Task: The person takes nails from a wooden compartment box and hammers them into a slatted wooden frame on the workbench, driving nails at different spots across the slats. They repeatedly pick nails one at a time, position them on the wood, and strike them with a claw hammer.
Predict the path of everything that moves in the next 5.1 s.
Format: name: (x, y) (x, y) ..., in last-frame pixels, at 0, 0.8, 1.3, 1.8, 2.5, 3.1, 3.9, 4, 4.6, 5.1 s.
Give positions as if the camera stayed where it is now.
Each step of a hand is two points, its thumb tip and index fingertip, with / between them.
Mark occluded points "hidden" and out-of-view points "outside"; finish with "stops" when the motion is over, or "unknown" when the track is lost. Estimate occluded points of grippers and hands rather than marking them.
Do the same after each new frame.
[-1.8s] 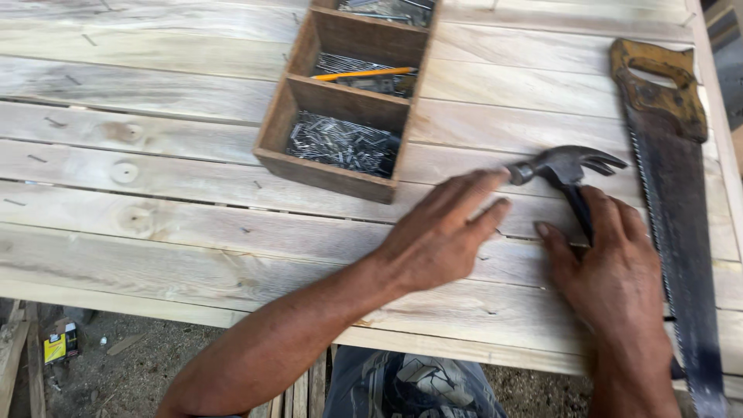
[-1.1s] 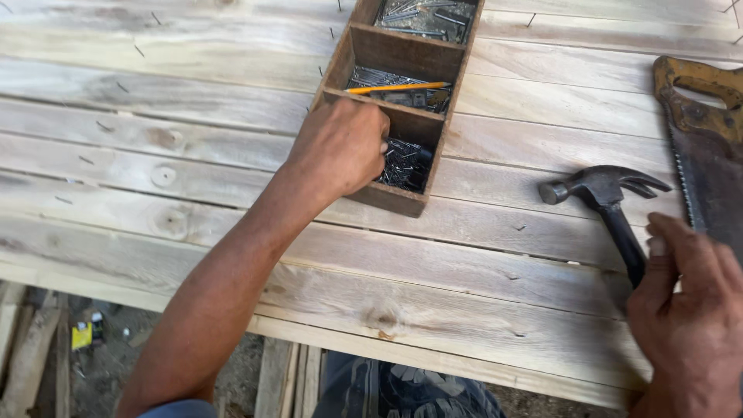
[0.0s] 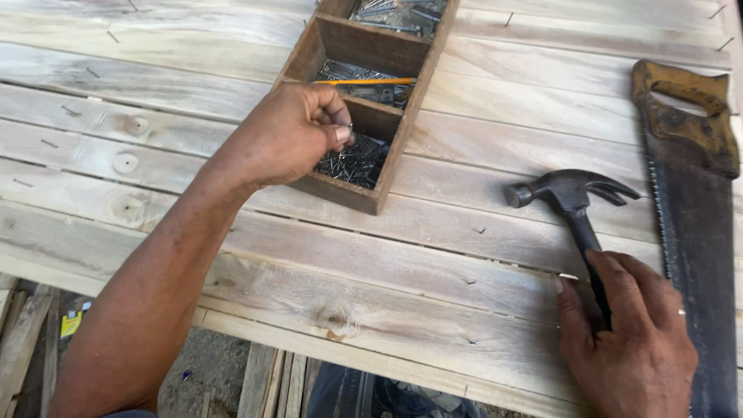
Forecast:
claw hammer: (577, 218) (561, 217) (515, 232) (580, 181) (573, 221) (588, 235) (627, 263) (563, 252) (554, 241) (481, 177)
small steel nail: (351, 128) hidden hidden (490, 176) (489, 197) (482, 200) (486, 201) (480, 201) hidden hidden
left hand: (347, 130)/(343, 135) (482, 199)/(490, 197) (477, 168)/(491, 162) (483, 175)/(490, 170) (486, 198)/(491, 194) (482, 203)/(492, 200) (477, 206)/(486, 203) (475, 204)/(485, 202) (467, 203)/(489, 184) (341, 146)/(357, 143)
right hand: (565, 289)/(601, 262) (585, 273)/(609, 268) (561, 285)/(562, 242) (600, 241)/(625, 240) (585, 241)/(608, 211) (598, 259)/(607, 232) (610, 282)/(620, 256) (611, 297)/(622, 268) (578, 275)/(596, 243) (486, 186)/(502, 157)

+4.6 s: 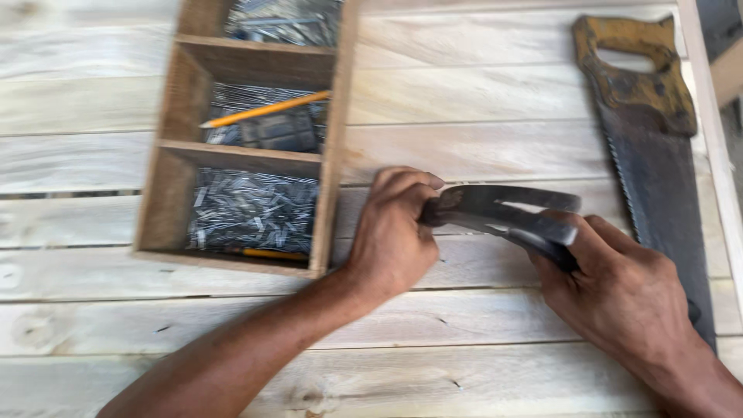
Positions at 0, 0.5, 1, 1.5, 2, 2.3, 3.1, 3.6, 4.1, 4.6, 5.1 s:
claw hammer: (517, 230) (423, 200) (367, 162) (395, 135) (452, 61) (504, 13) (521, 129) (527, 133) (527, 134) (566, 140) (588, 141)
small steel nail: hidden hidden hidden (265, 190) hidden hidden (418, 126) (425, 149) (430, 151) stops
left hand: (420, 219)/(439, 194) (261, 196)/(281, 183) (276, 212)/(280, 219) (262, 171)/(266, 174) (378, 175)/(383, 147) (446, 115)/(450, 116) (412, 132)/(417, 121) (427, 151)/(431, 143) (434, 154)/(442, 141) (426, 160)/(437, 154) (424, 158)/(436, 156)
right hand: (546, 265)/(558, 227) (434, 214)/(445, 177) (401, 186)/(406, 172) (394, 172)/(413, 159) (488, 117)/(512, 96) (531, 85)/(577, 61) (524, 160)/(544, 150) (540, 164)/(563, 153) (545, 166)/(568, 159) (577, 164)/(592, 159) (590, 157)/(599, 152)

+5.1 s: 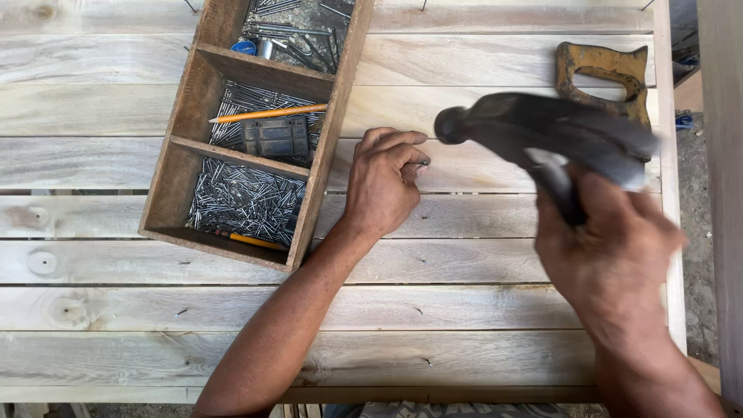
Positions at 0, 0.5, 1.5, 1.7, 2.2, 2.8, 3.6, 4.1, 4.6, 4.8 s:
claw hammer: (548, 170) (486, 171) (354, 168) (353, 172) (345, 172) (347, 170) (348, 169) (342, 162) (505, 58) (523, 40)
small steel nail: hidden hidden hidden hidden hidden hidden (254, 185) (338, 133) (424, 79) (421, 26)
left hand: (413, 165)/(423, 164) (408, 170)/(422, 167) (266, 174)/(249, 170) (267, 176)/(258, 170) (242, 160)/(244, 173) (266, 182)/(263, 189) (260, 181)/(262, 166) (266, 168)/(270, 167) (412, 86)/(416, 75) (416, 24)/(412, 14)
right hand: (548, 183)/(556, 179) (521, 190)/(530, 185) (383, 191)/(389, 172) (381, 190)/(387, 177) (385, 196)/(388, 183) (385, 193)/(389, 179) (386, 193)/(389, 178) (371, 198)/(388, 194) (503, 120)/(541, 131) (518, 99)/(548, 106)

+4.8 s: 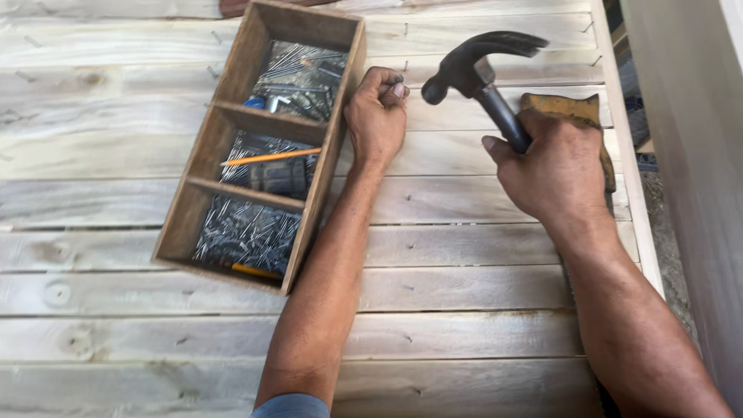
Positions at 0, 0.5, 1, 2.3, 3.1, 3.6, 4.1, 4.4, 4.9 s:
claw hammer: (488, 93) (472, 91) (454, 95) (438, 113) (359, 192) (359, 197) (344, 198) stops
small steel nail: (403, 84) (409, 102) (406, 109) hidden (399, 115) stops
left hand: (400, 82)/(396, 75) (405, 106)/(408, 101) (406, 112)/(409, 105) (394, 114)/(404, 104) (258, 221)/(251, 219) (279, 233)/(265, 231) (254, 224)/(262, 221) (257, 226)/(265, 220) (262, 245)/(274, 244)
right hand: (489, 141)/(516, 146) (479, 134)/(500, 134) (475, 136)/(491, 132) (469, 142)/(476, 140) (379, 214)/(385, 191) (380, 217)/(385, 197) stops

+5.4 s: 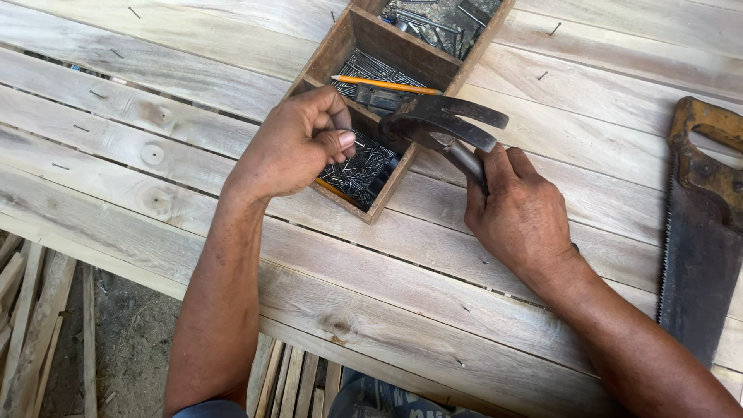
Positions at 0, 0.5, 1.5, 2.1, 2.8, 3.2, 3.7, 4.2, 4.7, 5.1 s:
claw hammer: (455, 151) (447, 152) (613, 110) (618, 125) (588, 133) (579, 132) (655, 113) (608, 131) (574, 188) (541, 258)
small steel nail: (358, 143) (355, 132) (518, 97) (523, 118) (514, 125) (511, 124) (517, 124) (517, 123) (523, 123) (523, 123)
left hand: (351, 135)/(347, 135) (356, 129)/(361, 138) (513, 98)/(522, 90) (518, 120)/(524, 115) (508, 129)/(520, 126) (508, 129)/(518, 125) (508, 130)/(519, 128) (507, 128)/(517, 125) (482, 177)/(500, 146) (494, 263)/(489, 232)
right hand: (474, 180)/(486, 163) (474, 184)/(485, 163) (598, 168)/(624, 174) (606, 179)/(639, 184) (603, 182)/(615, 185) (620, 178)/(617, 185) (665, 154)/(671, 176) (621, 179)/(636, 176) (578, 239)/(600, 232) (551, 314)/(571, 302)

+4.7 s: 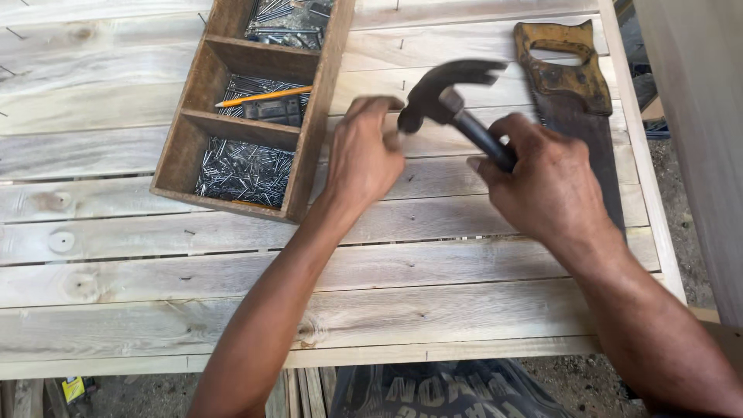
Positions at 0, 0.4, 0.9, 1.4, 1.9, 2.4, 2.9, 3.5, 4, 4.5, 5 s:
claw hammer: (462, 118) (458, 187) (497, 226) (477, 246) (472, 256) (533, 326) (569, 328) (691, 303) (700, 323) (659, 297) (553, 235)
hand saw with yellow handle: (586, 137) (586, 137) (586, 137) (586, 137) (586, 137) (586, 137) (586, 137) (586, 137) (584, 176) (537, 172) (485, 161)
left hand: (390, 142)/(394, 109) (424, 209)/(410, 184) (400, 259)/(373, 226) (410, 271)/(387, 239) (399, 289)/(398, 259) (411, 299)/(410, 273) (453, 308)/(452, 284) (616, 336)/(605, 251) (624, 413)/(609, 363) (549, 372)/(531, 338) (503, 318)/(507, 278)
right hand: (483, 159)/(499, 148) (485, 231)/(497, 214) (521, 263)/(536, 246) (496, 273)/(507, 263) (500, 287)/(503, 276) (533, 349)/(542, 338) (572, 353)/(579, 348) (670, 335)/(685, 330) (671, 341)/(687, 343) (637, 323)/(656, 334) (527, 280)/(533, 275)

